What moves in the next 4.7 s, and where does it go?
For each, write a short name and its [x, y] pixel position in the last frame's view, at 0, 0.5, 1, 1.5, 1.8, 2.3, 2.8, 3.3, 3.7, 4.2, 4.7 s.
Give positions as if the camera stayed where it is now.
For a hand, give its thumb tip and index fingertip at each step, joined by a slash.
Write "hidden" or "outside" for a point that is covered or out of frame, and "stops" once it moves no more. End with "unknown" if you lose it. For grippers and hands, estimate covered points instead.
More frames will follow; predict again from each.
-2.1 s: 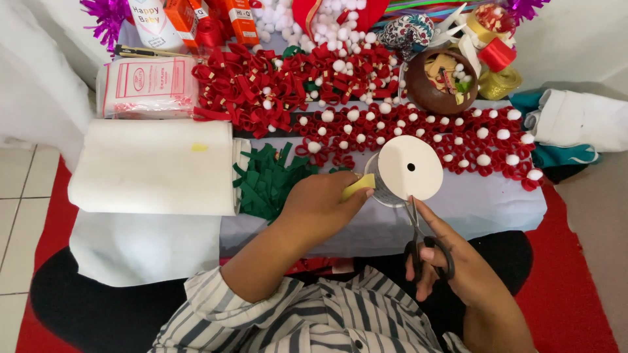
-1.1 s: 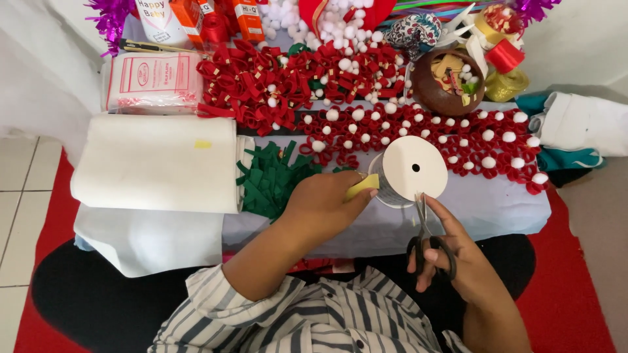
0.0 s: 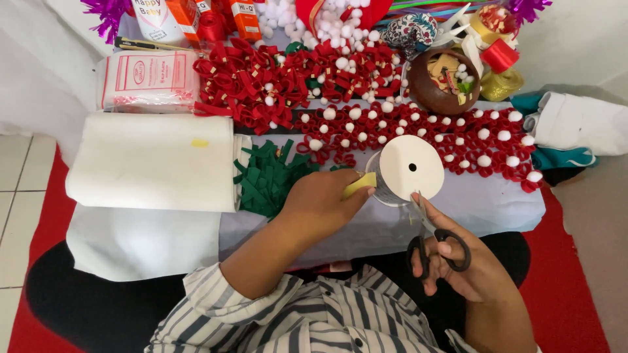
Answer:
black-handled scissors: [429, 230] [424, 233] [407, 239] [399, 233] [395, 233] [389, 241] [398, 248] [421, 239] [429, 227] [397, 209] [396, 208]
yellow tape roll: [358, 184] [357, 184] [357, 183] [365, 207] [357, 202] [362, 211] [368, 220] [361, 203] [353, 216] [347, 211] [344, 210]
small yellow tape strip: hidden hidden [399, 208] [389, 205] [383, 210] [383, 200] [384, 190] [384, 182] [385, 172] [378, 172] [375, 171]
left hand: [367, 192]/[359, 185] [365, 191]/[358, 187] [367, 190]/[355, 175] [375, 202]/[380, 196] [368, 206]/[372, 201] [371, 214]/[369, 210] [381, 220]/[377, 216] [369, 181]/[371, 182] [366, 181]/[377, 176] [357, 174]/[370, 178] [357, 172]/[368, 169]
right hand: [438, 235]/[414, 198] [432, 242]/[411, 196] [398, 268]/[411, 213] [395, 262]/[404, 224] [400, 260]/[401, 229] [402, 265]/[398, 235] [413, 274]/[405, 243] [413, 257]/[419, 223] [423, 249]/[425, 214] [396, 214]/[393, 195] [391, 214]/[393, 200]

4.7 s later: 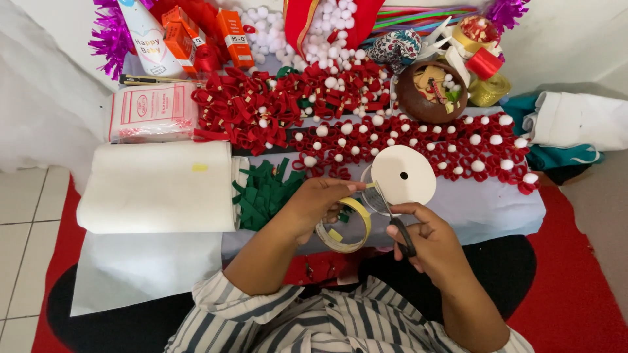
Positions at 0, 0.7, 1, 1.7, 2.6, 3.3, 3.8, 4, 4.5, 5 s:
black-handled scissors: [394, 220] [397, 225] [393, 230] [392, 232] [389, 231] [383, 234] [393, 233] [396, 239] [395, 242] [390, 242]
yellow tape roll: [342, 225] [346, 210] [352, 201] [362, 203] [353, 205] [347, 267] [366, 270] [369, 275] [364, 278] hidden
small yellow tape strip: hidden hidden hidden hidden hidden [393, 200] [394, 202] [403, 210] [404, 214] [402, 218]
left hand: [352, 187]/[363, 184] [347, 183]/[358, 175] [355, 208]/[368, 176] [369, 213]/[379, 185] [354, 210]/[369, 175] [381, 246]/[369, 248] [398, 246]/[376, 256] [393, 258]/[381, 255] [395, 260]/[376, 259] [389, 261]/[369, 257]
right hand: [389, 226]/[390, 212] [392, 242]/[393, 214] [385, 257]/[386, 225] [381, 251]/[386, 221] [379, 249]/[387, 220] [386, 259]/[387, 240] [405, 241]/[406, 233] [407, 230]/[405, 221] [409, 225]/[403, 221] [409, 223]/[401, 223]

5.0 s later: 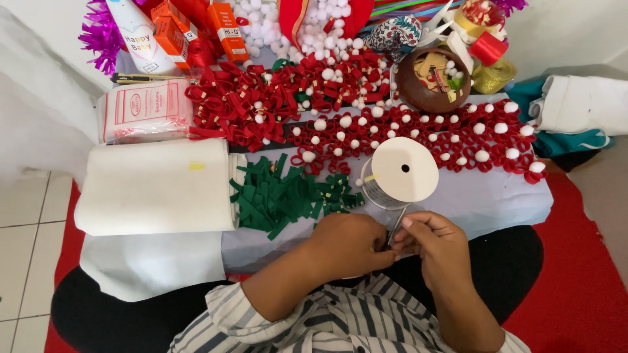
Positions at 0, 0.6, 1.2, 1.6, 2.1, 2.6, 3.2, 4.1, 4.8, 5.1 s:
black-handled scissors: [391, 238] [390, 239] [387, 235] [387, 235] [386, 235] [385, 234] [385, 235] [325, 241] [355, 243] [364, 242]
yellow tape roll: hidden hidden [349, 276] [349, 276] [349, 275] [347, 276] [346, 274] [297, 258] [332, 268] [320, 242]
left hand: [390, 258]/[370, 254] [386, 255]/[370, 253] [386, 242]/[366, 249] [385, 243]/[368, 250] [383, 242]/[368, 247] [384, 243]/[368, 247] [374, 254]/[362, 252] [315, 259]/[312, 251] [348, 262]/[346, 251] [306, 234]/[310, 217]
right hand: [410, 219]/[403, 219] [410, 219]/[403, 220] [419, 204]/[415, 212] [416, 201]/[415, 213] [417, 199]/[418, 214] [413, 197]/[416, 214] [402, 241]/[413, 260] [363, 276]/[367, 273] [355, 265]/[361, 225] [363, 269]/[367, 222]

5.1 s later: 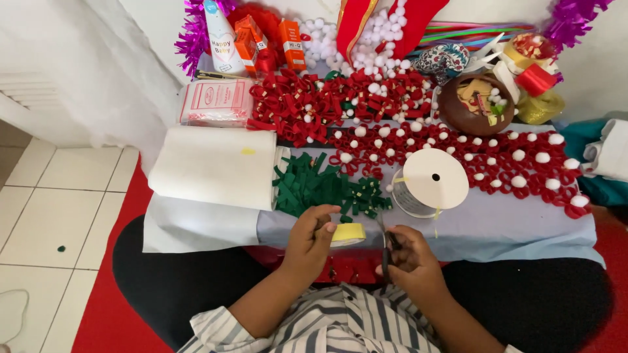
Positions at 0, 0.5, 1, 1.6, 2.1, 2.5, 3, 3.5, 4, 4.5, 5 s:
black-handled scissors: [386, 240] [400, 245] [396, 243] [399, 238] [406, 242] [458, 153] [407, 155] [414, 151] [402, 168] [407, 164] [418, 156]
yellow tape roll: [344, 234] [349, 238] [352, 242] [357, 245] [356, 241] [373, 180] [358, 171] [359, 177] [354, 184] [363, 208] [363, 215]
left hand: [334, 225]/[339, 211] [370, 264]/[370, 253] [378, 276]/[383, 258] [377, 281]/[391, 267] [372, 272]/[379, 261] [376, 203]/[386, 157] [378, 185]/[382, 161] [389, 192]/[381, 176] [375, 193]/[379, 167] [385, 219]/[377, 193] [384, 222]/[386, 173]
right hand: [381, 274]/[392, 230] [381, 266]/[410, 231] [382, 262]/[403, 234] [387, 263]/[409, 228] [386, 262]/[412, 222] [413, 188]/[469, 138] [386, 180]/[426, 155] [395, 176]/[430, 150] [390, 187]/[418, 163] [395, 181]/[424, 160] [399, 180]/[438, 149]

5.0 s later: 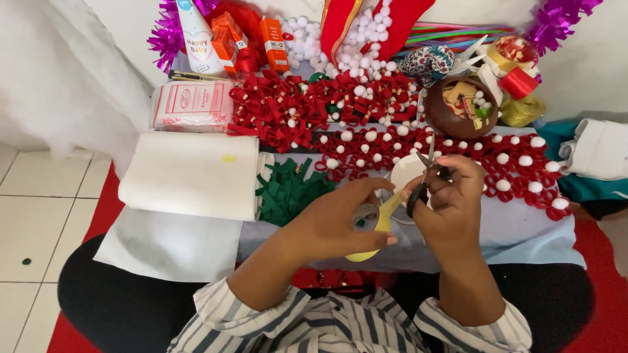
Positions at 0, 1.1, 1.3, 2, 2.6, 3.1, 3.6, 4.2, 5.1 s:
black-handled scissors: [429, 173] [434, 172] [424, 200] [401, 211] [399, 210] [396, 209] [395, 208] [394, 208] [441, 247]
yellow tape roll: [366, 231] [352, 230] [333, 213] [336, 219] [336, 219] [336, 219] [336, 218] stops
left hand: [390, 240]/[388, 185] [377, 229]/[387, 184] [356, 213]/[365, 166] [360, 218]/[371, 175] [361, 216]/[368, 175] [359, 217]/[366, 175] [361, 212]/[367, 171] [359, 214]/[362, 165] [360, 214]/[354, 192]
right hand: [401, 192]/[442, 161] [412, 187]/[448, 155] [410, 219]/[425, 182] [396, 231]/[398, 202] [397, 229]/[396, 201] [394, 227]/[393, 202] [395, 224]/[393, 201] [397, 225]/[393, 202] [428, 255]/[439, 204]

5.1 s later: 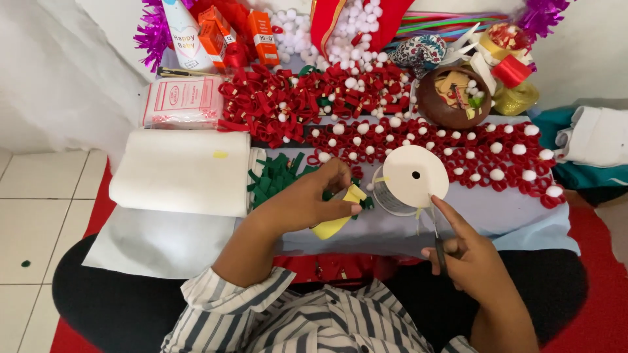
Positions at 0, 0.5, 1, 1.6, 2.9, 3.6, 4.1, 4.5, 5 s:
black-handled scissors: [438, 241] [438, 251] [435, 249] [438, 254] [403, 240] stops
yellow tape roll: [334, 214] [332, 214] [333, 213] [329, 214] [342, 232] stops
left hand: [354, 211]/[347, 189] [352, 210]/[350, 191] [353, 209]/[352, 193] [352, 209]/[354, 189] [367, 230]/[374, 204] [365, 230]/[374, 200] [365, 228]/[372, 218] [365, 227]/[368, 222] [362, 226]/[368, 222]
right hand: [424, 250]/[435, 197] [424, 260]/[432, 203] [421, 260]/[429, 202] [424, 263]/[435, 202] [390, 260]/[398, 238] stops

